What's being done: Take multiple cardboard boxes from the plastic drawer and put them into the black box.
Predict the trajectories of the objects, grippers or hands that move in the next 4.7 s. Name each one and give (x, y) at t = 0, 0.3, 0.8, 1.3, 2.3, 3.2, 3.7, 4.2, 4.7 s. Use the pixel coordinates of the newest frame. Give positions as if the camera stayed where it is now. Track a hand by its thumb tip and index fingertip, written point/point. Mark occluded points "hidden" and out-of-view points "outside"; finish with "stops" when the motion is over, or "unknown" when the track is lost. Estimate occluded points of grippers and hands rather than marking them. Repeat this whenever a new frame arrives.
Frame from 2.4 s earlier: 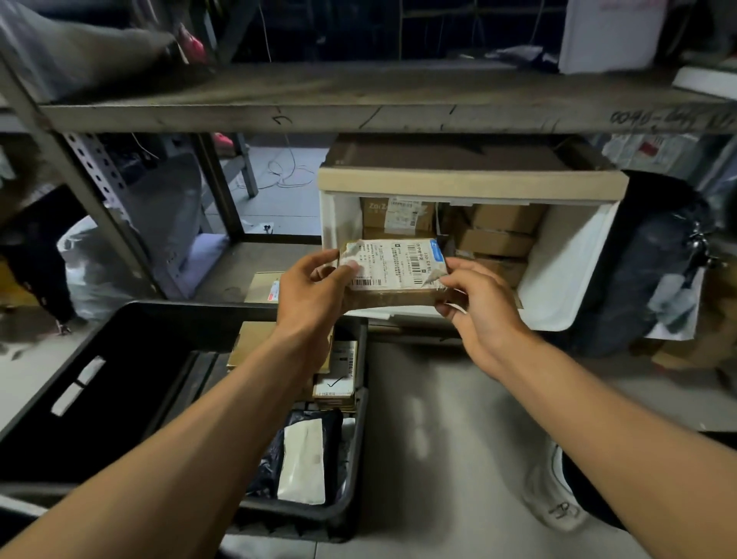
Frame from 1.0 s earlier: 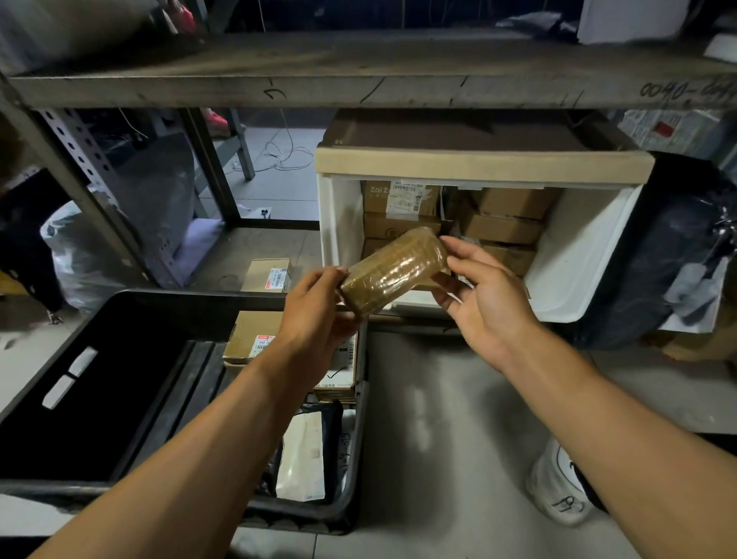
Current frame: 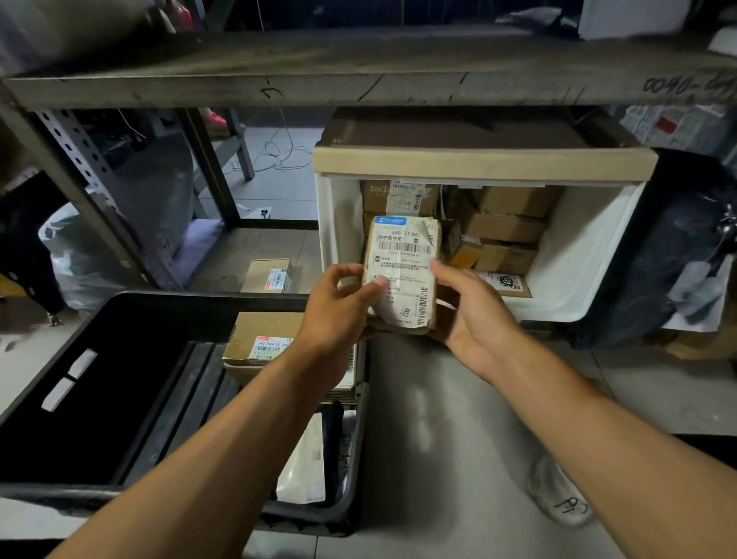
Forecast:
tape-wrapped box with blue-marked label: (402, 273) (391, 270) (394, 268) (392, 270) (321, 348) (315, 337) stops
left hand: (381, 279)/(369, 272) (408, 277)/(408, 268) (390, 270)/(395, 285) (394, 273)/(374, 270) (308, 355)/(307, 352) (293, 353)/(296, 346) (261, 369)/(282, 327) (255, 372)/(281, 330) (271, 370)/(298, 328)
right hand: (423, 266)/(416, 268) (415, 288)/(409, 267) (404, 277)/(399, 269) (419, 289)/(415, 265) (319, 404)/(338, 332) (341, 393)/(321, 336) (346, 390)/(321, 336) (335, 384)/(322, 334) (336, 375)/(321, 330)

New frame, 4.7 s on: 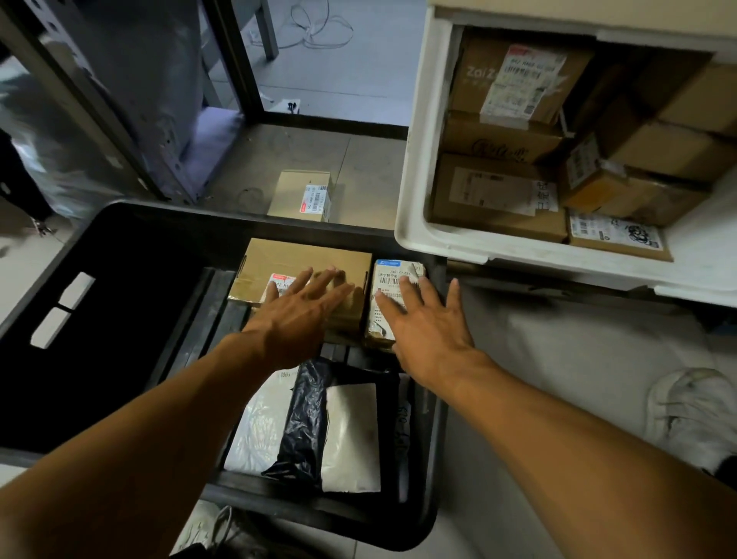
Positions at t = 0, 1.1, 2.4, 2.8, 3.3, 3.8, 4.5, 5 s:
brown cardboard box with large barcode label: (693, 92) (655, 125) (565, 205) (550, 217) (562, 214) (569, 197) (541, 213) (539, 220)
left hand: (313, 328)/(350, 276) (690, 139)/(664, 94) (641, 205)/(599, 199) (595, 235)/(592, 214) (604, 202)/(592, 188) (600, 234)/(588, 232) (677, 233)/(537, 194) outside/(623, 194)
right hand: (399, 344)/(380, 283) outside outside outside outside outside outside outside

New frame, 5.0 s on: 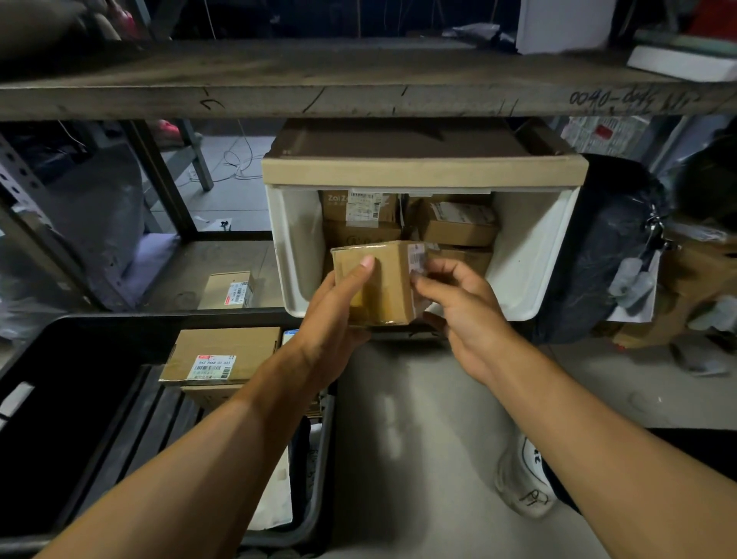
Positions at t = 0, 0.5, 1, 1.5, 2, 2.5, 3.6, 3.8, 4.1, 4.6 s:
brown cardboard box with large barcode label: (380, 282) (388, 287) (346, 296) (198, 348) (99, 421) (126, 436) (144, 419) (190, 406) (194, 408) (200, 411)
left hand: (376, 261)/(373, 262) (324, 264)/(333, 272) (308, 281)/(311, 286) (153, 337)/(157, 348) (59, 415)/(61, 421) (98, 427)/(99, 433) (120, 403)/(114, 415) (165, 408)/(158, 408) (180, 413)/(171, 415) (200, 421)/(177, 414)
right hand: (409, 276)/(416, 263) (416, 282)/(428, 255) (381, 302)/(392, 265) (230, 350)/(243, 322) (130, 418)/(142, 386) (145, 437)/(167, 417) (164, 417)/(181, 397) (204, 412)/(217, 393) (205, 421)/(217, 394) (201, 435)/(218, 403)

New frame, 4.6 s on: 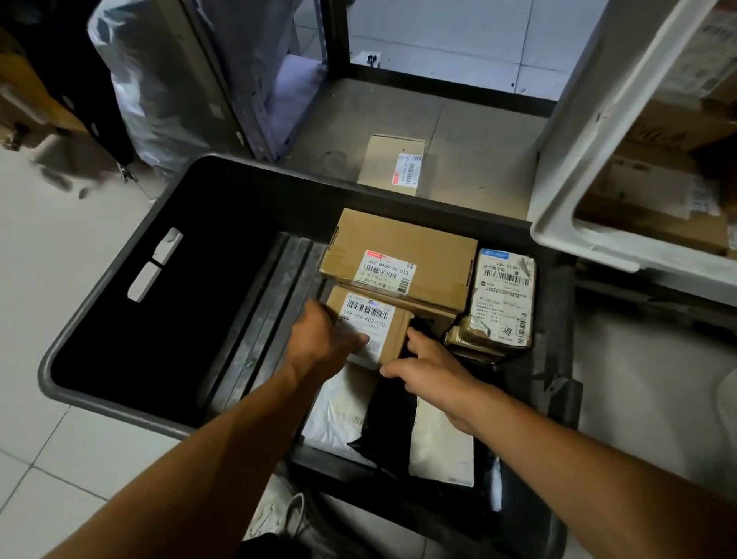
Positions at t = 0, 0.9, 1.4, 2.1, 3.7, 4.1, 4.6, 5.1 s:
brown cardboard box with large barcode label: (367, 326) (366, 330) (381, 333) (395, 361) hidden hidden (426, 382) (426, 382)
black plastic parcel with white label: (426, 438) (433, 435) (438, 434) (425, 414) stops
left hand: (363, 336)/(335, 317) (371, 342)/(340, 314) (380, 344)/(355, 323) (407, 362)/(391, 323) outside outside outside outside
right hand: (378, 365)/(388, 322) (433, 436)/(424, 382) (444, 428)/(441, 386) (517, 397)/(507, 330) outside outside outside outside

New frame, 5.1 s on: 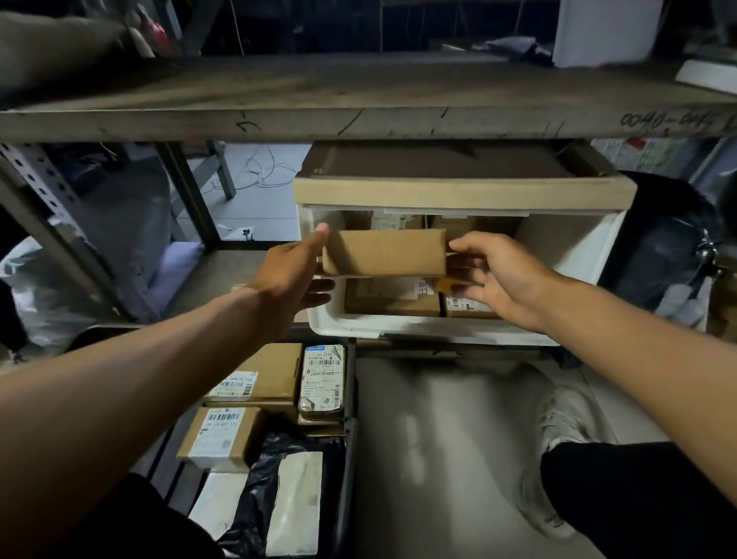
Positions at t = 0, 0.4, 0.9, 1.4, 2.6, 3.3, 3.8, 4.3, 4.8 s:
oblong cardboard box with red-marked label: (385, 252) (383, 253) (384, 249) (387, 244) (396, 282) (295, 372) (295, 376) (300, 364) (317, 368)
left hand: (325, 227)/(331, 248) (329, 213)/(333, 240) (333, 233)/(326, 247) (317, 266)/(334, 245) (375, 271)/(372, 281) (297, 362)/(300, 354) (298, 370)/(303, 362) (300, 380)/(302, 352) (386, 354)/(382, 304)
right hand: (448, 249)/(442, 248) (444, 238)/(435, 241) (446, 242)/(438, 241) (440, 265)/(437, 239) (420, 238)/(422, 245) (333, 360)/(327, 339) (309, 415)/(323, 362) (329, 409)/(333, 344) (415, 352)/(430, 305)

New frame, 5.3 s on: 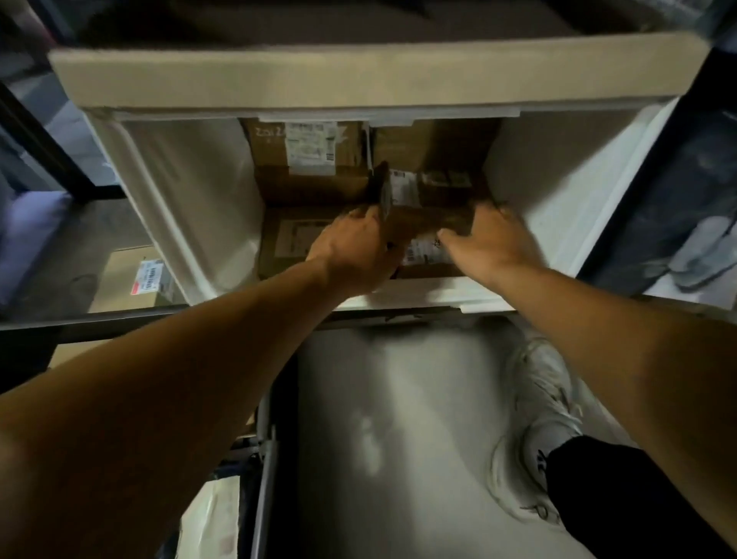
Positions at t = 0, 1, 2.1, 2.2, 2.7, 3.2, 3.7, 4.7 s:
small cardboard box with orange tape: (402, 204) (377, 226) (233, 247) (243, 250) (256, 266) (280, 250) (281, 268) (260, 276)
left hand: (408, 234)/(400, 220) (347, 270)/(322, 238) (4, 260)/(126, 263) (3, 258)/(130, 262) (88, 264)/(121, 271) (107, 265)/(179, 279) (183, 295)/(179, 293) (140, 306)/(156, 297)
right hand: (442, 227)/(467, 210) (406, 179)/(404, 201) (293, 315)/(277, 278) (289, 299)/(296, 279) (347, 269)/(320, 282) (316, 275)/(333, 257) (303, 276)/(331, 245) (306, 281)/(320, 273)

